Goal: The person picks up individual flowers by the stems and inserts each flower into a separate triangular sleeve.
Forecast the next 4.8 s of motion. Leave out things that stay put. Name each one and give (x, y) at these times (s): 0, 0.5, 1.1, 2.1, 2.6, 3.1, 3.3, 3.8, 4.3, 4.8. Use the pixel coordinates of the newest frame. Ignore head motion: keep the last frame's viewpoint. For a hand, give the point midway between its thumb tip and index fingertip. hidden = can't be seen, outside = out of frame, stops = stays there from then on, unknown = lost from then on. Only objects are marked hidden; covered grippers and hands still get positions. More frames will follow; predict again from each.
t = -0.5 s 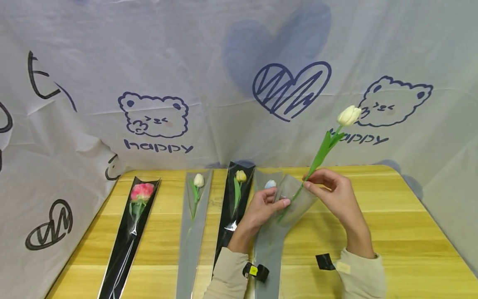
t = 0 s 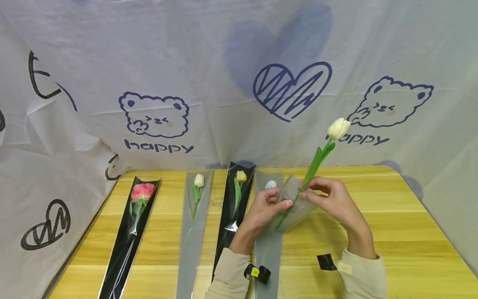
white tulip: (313, 169) (313, 175) (311, 180) (324, 186) (314, 196) (309, 200) (314, 197) (323, 192) (317, 196) (304, 179)
gray translucent flower sleeve: (279, 220) (279, 219) (280, 219) (284, 220) (283, 226) (284, 227) (287, 226) (291, 210) (288, 209) (281, 200)
left hand: (287, 197) (288, 199) (288, 198) (292, 204) (298, 199) (301, 196) (298, 204) (289, 210) (288, 208) (281, 199)
right hand: (296, 190) (295, 195) (300, 190) (336, 169) (323, 176) (315, 183) (322, 179) (339, 178) (332, 184) (355, 167)

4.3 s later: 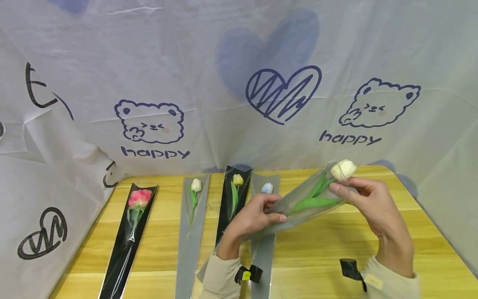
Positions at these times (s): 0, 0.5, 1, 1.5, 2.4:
white tulip: (311, 197) (298, 180) (293, 169) (300, 163) hidden
gray translucent flower sleeve: (284, 211) (277, 202) (275, 206) (291, 206) hidden
left hand: (284, 210) (276, 201) (277, 192) (274, 187) unknown
right hand: (326, 184) (347, 167) (301, 180) (309, 172) unknown

